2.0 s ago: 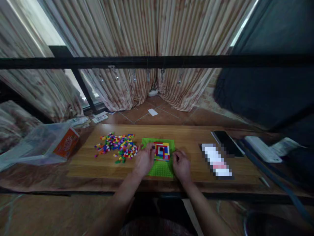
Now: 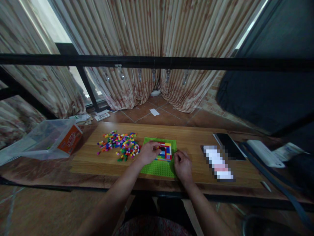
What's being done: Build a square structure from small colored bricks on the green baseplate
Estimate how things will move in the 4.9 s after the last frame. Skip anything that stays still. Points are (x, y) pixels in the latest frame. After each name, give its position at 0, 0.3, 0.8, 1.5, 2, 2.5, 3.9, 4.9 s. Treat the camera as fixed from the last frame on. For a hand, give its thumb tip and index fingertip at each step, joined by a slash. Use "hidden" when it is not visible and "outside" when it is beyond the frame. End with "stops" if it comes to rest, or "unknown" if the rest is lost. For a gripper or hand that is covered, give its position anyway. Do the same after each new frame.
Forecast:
left hand: (159, 151)/(162, 147) (160, 145)/(161, 145) (161, 147)/(161, 146) (113, 158)/(116, 155) (111, 147)/(115, 145) (114, 149)/(114, 144) (116, 147)/(120, 144) unknown

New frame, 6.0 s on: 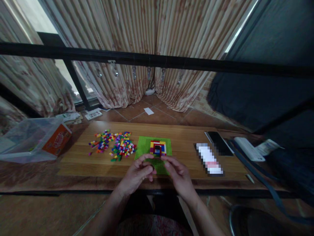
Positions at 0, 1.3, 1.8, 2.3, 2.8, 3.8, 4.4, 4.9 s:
left hand: (153, 168)/(153, 158) (150, 166)/(150, 156) (151, 166)/(151, 156) (150, 166)/(150, 156) (148, 164)/(149, 158) (163, 159)/(161, 146) (162, 162)/(161, 147) (166, 165)/(162, 149)
right hand: (166, 162)/(162, 159) (161, 149)/(161, 147) (161, 149)/(161, 147) (161, 150)/(160, 147) (174, 165)/(170, 161) (174, 166)/(168, 159) (175, 166)/(170, 161) (175, 170)/(172, 164)

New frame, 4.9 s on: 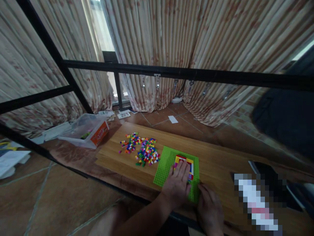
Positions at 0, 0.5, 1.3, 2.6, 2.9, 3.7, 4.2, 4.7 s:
pile of small colored bricks: (141, 149) (141, 149) (141, 149) (141, 153) (144, 156) (145, 157) (145, 157) (141, 153)
left hand: (192, 186)/(190, 166) (190, 185)/(189, 165) (141, 145)/(139, 137) (121, 138)/(126, 136) (132, 142)/(132, 139) (136, 141)/(138, 140) (134, 142)/(133, 139) (166, 151)/(169, 149)

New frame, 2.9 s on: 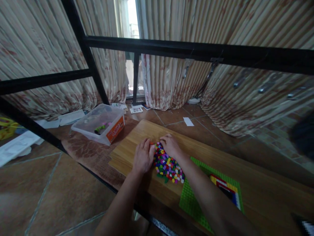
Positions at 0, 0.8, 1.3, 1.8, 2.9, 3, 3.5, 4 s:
left hand: (153, 145)/(151, 140) (160, 145)/(160, 143) (156, 145)/(153, 141) (205, 168)/(207, 165) (220, 178)/(222, 175) (220, 179)/(222, 174) (218, 181)/(222, 173) (208, 171)/(213, 166)
right hand: (162, 140)/(159, 140) (170, 148)/(164, 146) (167, 147)/(165, 148) (248, 179)/(242, 175) (228, 183)/(220, 183) (227, 183)/(219, 182) (225, 182)/(223, 181) (228, 192)/(227, 177)

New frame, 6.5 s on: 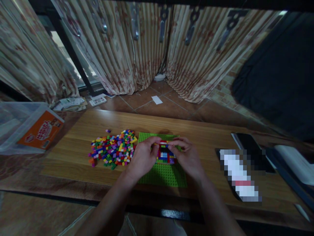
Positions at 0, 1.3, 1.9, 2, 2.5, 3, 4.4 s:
left hand: (157, 146)/(163, 143) (160, 148)/(166, 143) (134, 142)/(134, 137) (134, 141)/(134, 138) (133, 141)/(134, 140) (152, 143)/(155, 142) (112, 136)/(114, 134)
right hand: (169, 145)/(167, 145) (166, 144)/(167, 144) (172, 142)/(172, 142) (172, 142)/(172, 141) (174, 140)/(173, 140) (170, 141)/(168, 138) (132, 139)/(130, 142)

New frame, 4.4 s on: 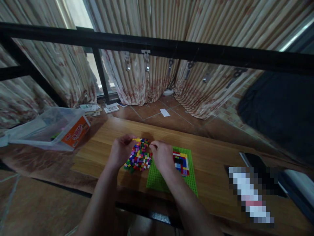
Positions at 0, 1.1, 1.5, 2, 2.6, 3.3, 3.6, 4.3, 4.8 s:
small yellow brick: (137, 140) (181, 163) (179, 165) (178, 165) (178, 165) (179, 165) (179, 165) (179, 165) hidden
left hand: (137, 142)/(138, 141) (178, 163)/(178, 161) (169, 156)/(171, 154) (175, 160)/(173, 155) (176, 160)/(173, 155) (160, 147)/(162, 148) (141, 149)/(143, 150) (146, 153)/(148, 155) (179, 159)/(177, 165)
right hand: (151, 147)/(149, 150) (186, 165)/(182, 164) (185, 167)/(182, 166) (181, 165)/(182, 164) (182, 163)/(184, 164) (196, 156)/(194, 161) (193, 156)/(191, 159) (191, 157)/(189, 159) (181, 163)/(178, 158)

